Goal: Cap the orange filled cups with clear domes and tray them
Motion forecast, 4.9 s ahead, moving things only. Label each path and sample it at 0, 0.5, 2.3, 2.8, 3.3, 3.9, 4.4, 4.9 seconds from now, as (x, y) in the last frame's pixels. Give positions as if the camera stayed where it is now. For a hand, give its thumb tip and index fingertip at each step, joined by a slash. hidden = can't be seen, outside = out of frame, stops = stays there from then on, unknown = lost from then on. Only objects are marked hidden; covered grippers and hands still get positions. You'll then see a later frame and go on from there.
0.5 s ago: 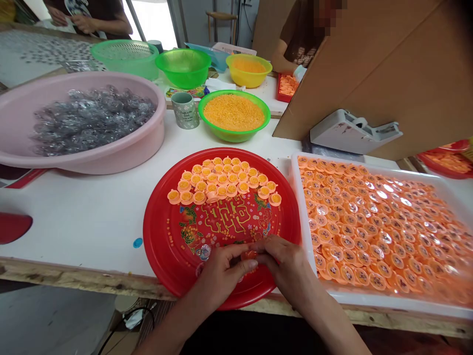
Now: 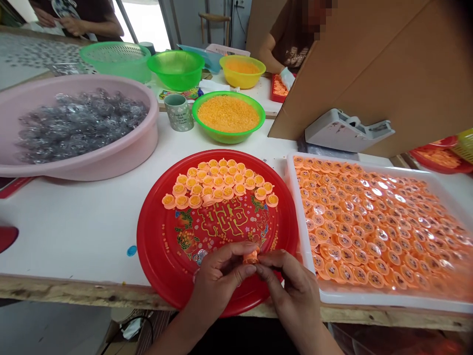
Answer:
orange filled cup: (251, 257) (255, 256) (269, 223) (382, 172) hidden hidden hidden hidden
orange filled cup: (169, 201) (169, 201) (169, 201) (169, 201) (167, 204) (188, 225) (209, 238) (199, 234)
clear plastic dome: (251, 254) (255, 254) (271, 222) (383, 171) hidden hidden hidden hidden
right hand: (261, 266)/(258, 270) (269, 267)/(259, 263) (275, 230)/(273, 225) (389, 158)/(388, 157) unknown

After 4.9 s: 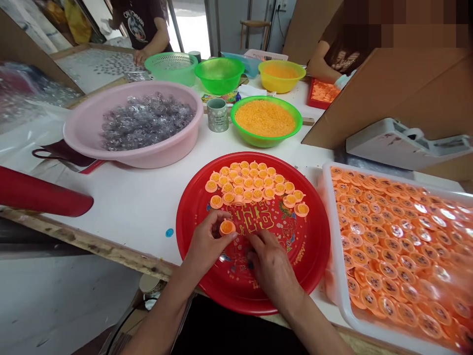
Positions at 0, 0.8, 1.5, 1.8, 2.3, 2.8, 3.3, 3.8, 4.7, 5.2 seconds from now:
orange filled cup: (228, 228) (230, 230) (242, 231) (257, 234) (271, 245) (276, 244) (275, 243) (274, 241) (286, 237) (302, 236)
clear plastic dome: hidden (241, 263) (255, 252) (268, 251) (272, 248) (274, 245) (273, 244) (272, 242) (271, 238) (273, 235)
left hand: (235, 232)/(232, 219) (238, 236)/(234, 220) (243, 240)/(247, 222) (261, 246)/(260, 226) (274, 257)/(275, 239) (272, 254)/(278, 236) (274, 254)/(278, 238) (273, 252)/(275, 235) (271, 246)/(262, 233) unknown
right hand: (258, 253)/(245, 245) (250, 282)/(238, 286) (257, 252)/(257, 249) (270, 249)/(273, 246) (276, 246)/(278, 245) (277, 248)/(277, 249) (278, 248)/(276, 250) (276, 250)/(278, 250) (280, 250)/(282, 242) (272, 247)/(276, 239)

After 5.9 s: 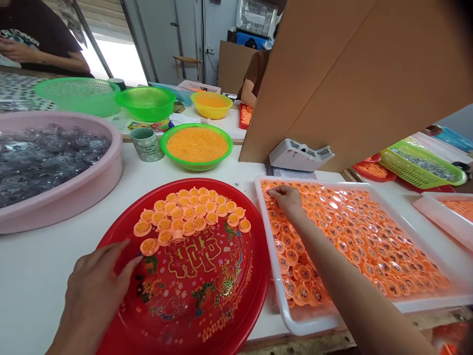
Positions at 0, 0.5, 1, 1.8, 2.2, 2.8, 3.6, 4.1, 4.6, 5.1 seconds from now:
orange filled cup: (149, 247) (145, 250) (145, 288) (184, 290) (186, 290) (203, 290) (207, 290) (206, 298) (252, 255) (287, 198)
clear plastic dome: hidden (160, 342) (154, 323) (203, 305) (206, 300) (206, 289) (209, 287) (208, 293) (252, 253) (287, 197)
right hand: (270, 189)/(270, 194) (221, 287)/(209, 299) (168, 348)/outside (206, 311)/(203, 311) (207, 306)/(215, 302) (214, 294)/(213, 299) (217, 296)/(216, 300) (221, 303)/(214, 293) (262, 257)/(261, 257) (282, 195)/(288, 199)

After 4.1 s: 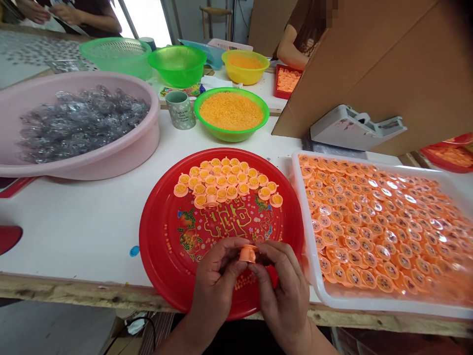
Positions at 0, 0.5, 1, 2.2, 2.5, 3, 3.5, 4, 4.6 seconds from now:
orange filled cup: (248, 253) (292, 225) (329, 176) hidden hidden hidden hidden hidden hidden
orange filled cup: (200, 201) (200, 201) (205, 197) (191, 217) (214, 242) (229, 247) (232, 249) (241, 256) (246, 248)
clear plastic dome: (248, 249) (293, 223) (329, 175) hidden hidden hidden hidden hidden hidden
clear plastic dome: hidden hidden hidden hidden (242, 255) (243, 258) (241, 260) (241, 255) (247, 245)
left hand: (246, 258)/(246, 247) (207, 206)/(206, 195) (209, 201)/(211, 199) (192, 218)/(191, 213) (219, 245)/(216, 236) (233, 250)/(235, 242) (240, 255)/(238, 242) (245, 265)/(250, 253) (243, 259)/(247, 250)
right hand: (260, 260)/(255, 250) (306, 228)/(300, 229) (324, 171)/(330, 176) (285, 241)/(272, 249) (262, 271)/(243, 269) (253, 260)/(249, 258) (248, 260)/(245, 255) (248, 257)/(240, 258) (255, 260)/(252, 262)

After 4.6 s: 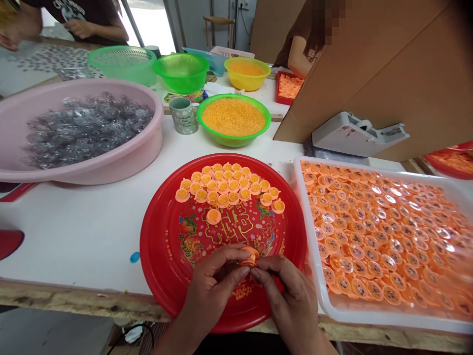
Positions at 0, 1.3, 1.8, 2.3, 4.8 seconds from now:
orange filled cup: (250, 256) (286, 225) (332, 179) hidden hidden
clear plastic dome: (251, 253) (286, 223) (333, 178) hidden hidden
right hand: (259, 269)/(256, 271) (292, 225)/(290, 222) (344, 168)/(339, 173) (330, 172)/(331, 170) (241, 269)/(237, 278)

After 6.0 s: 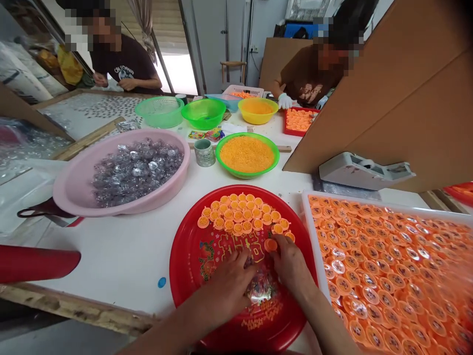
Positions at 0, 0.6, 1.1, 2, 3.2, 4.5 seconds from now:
handful of clear plastic domes: (259, 285) (242, 273) stops
left hand: (246, 297)/(263, 275) (233, 287)/(236, 294) (246, 295)/(257, 288) (253, 311)/(265, 310) (264, 248)/(270, 239) (269, 248)/(282, 251)
right hand: (278, 248)/(270, 235) (297, 271)/(288, 277) (282, 274)/(275, 275) (268, 301)/(257, 296) (280, 238)/(272, 239) (282, 292)/(270, 287)

